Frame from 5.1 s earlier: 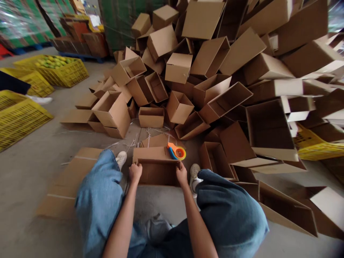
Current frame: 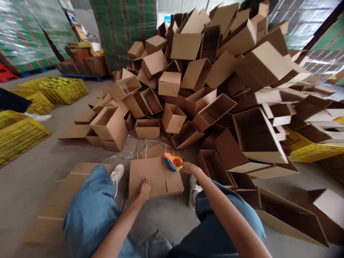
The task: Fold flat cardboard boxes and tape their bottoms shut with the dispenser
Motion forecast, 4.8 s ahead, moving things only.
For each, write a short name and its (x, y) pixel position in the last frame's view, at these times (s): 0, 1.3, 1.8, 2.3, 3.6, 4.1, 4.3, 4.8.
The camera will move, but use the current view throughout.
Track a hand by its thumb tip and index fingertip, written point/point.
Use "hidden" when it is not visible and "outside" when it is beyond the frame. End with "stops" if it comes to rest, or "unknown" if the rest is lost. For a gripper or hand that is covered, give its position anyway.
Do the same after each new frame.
foldable brown cardboard box: (156, 177) (156, 177) (155, 181) (154, 179) (137, 188) (138, 176) (141, 178) (146, 191)

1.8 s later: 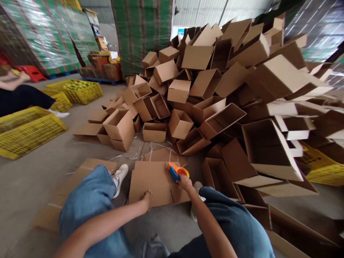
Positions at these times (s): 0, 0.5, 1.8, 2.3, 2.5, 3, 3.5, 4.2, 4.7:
orange and blue tape dispenser: (178, 172) (177, 171) (183, 174) (174, 168) (173, 167) stops
foldable brown cardboard box: (158, 183) (157, 181) (142, 185) (143, 175) (145, 177) (149, 190) (150, 187) (153, 191) (154, 188)
left hand: (153, 211)/(154, 203) (147, 204)/(152, 198) (137, 171)/(128, 176) (140, 171)/(139, 179) (145, 178)/(144, 185) (149, 197)/(149, 194) (150, 196)/(151, 193) (156, 187)/(150, 186) (159, 183)/(151, 177)
right hand: (178, 181)/(178, 175) (178, 179)/(178, 173) (184, 175)/(185, 176) (174, 176)/(173, 170) (162, 171)/(162, 170) (156, 185)/(157, 181) (153, 187)/(153, 188) (155, 187)/(158, 190) (154, 187)/(159, 189)

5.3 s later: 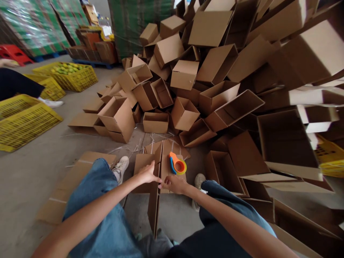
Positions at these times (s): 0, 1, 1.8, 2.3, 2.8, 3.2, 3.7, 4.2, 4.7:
foldable brown cardboard box: (157, 186) (155, 185) (162, 172) (158, 173) (162, 170) (161, 171) (161, 171) (161, 172) (164, 176)
left hand: (161, 182)/(154, 161) (152, 177)/(153, 162) (154, 172)/(145, 145) (145, 155)/(139, 143) (138, 162)/(140, 151) (135, 172)/(140, 156) (135, 175)/(139, 160) (135, 179)/(137, 162) (141, 171)/(137, 171)
right hand: (158, 186)/(164, 185) (161, 184)/(164, 187) (175, 165)/(179, 167) (173, 181)/(182, 182) unknown

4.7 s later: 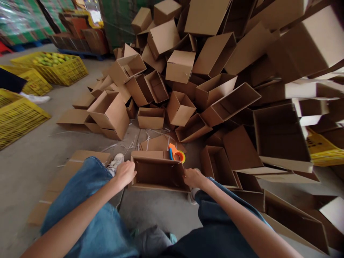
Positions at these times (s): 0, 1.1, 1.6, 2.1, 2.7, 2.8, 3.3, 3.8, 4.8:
left hand: (135, 170)/(130, 170) (125, 165)/(128, 167) (131, 180)/(136, 174) (144, 181)/(140, 173) (132, 190)/(140, 167) (131, 188)/(139, 168) (132, 190)/(141, 169) (140, 192)/(143, 167) (141, 194)/(146, 167)

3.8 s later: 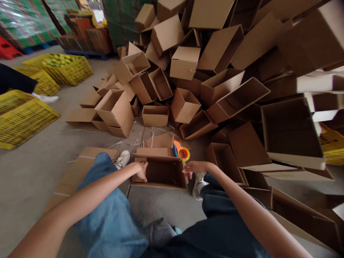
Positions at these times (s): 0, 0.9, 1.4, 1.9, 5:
left hand: (146, 186)/(148, 163) (148, 188)/(151, 163) (145, 189)/(148, 163) (146, 191)/(148, 163) (147, 180)/(145, 172)

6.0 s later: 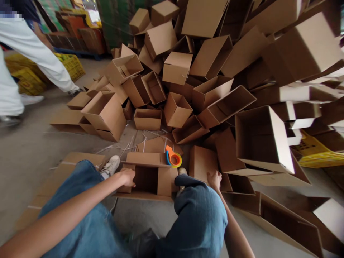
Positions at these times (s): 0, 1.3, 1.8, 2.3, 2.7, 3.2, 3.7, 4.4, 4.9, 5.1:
orange and blue tape dispenser: (173, 158) hidden (206, 171) stops
foldable brown cardboard box: (146, 181) (146, 181) (144, 181) (144, 181) (144, 179) (143, 178) (149, 175) (153, 180) stops
left hand: (135, 187)/(133, 178) (136, 188)/(131, 179) (134, 190)/(131, 181) (133, 193)/(130, 184) (134, 186)/(130, 182) (136, 187)/(133, 178) (137, 179)/(130, 174) (140, 207)/(144, 179) (141, 207)/(141, 189) unknown

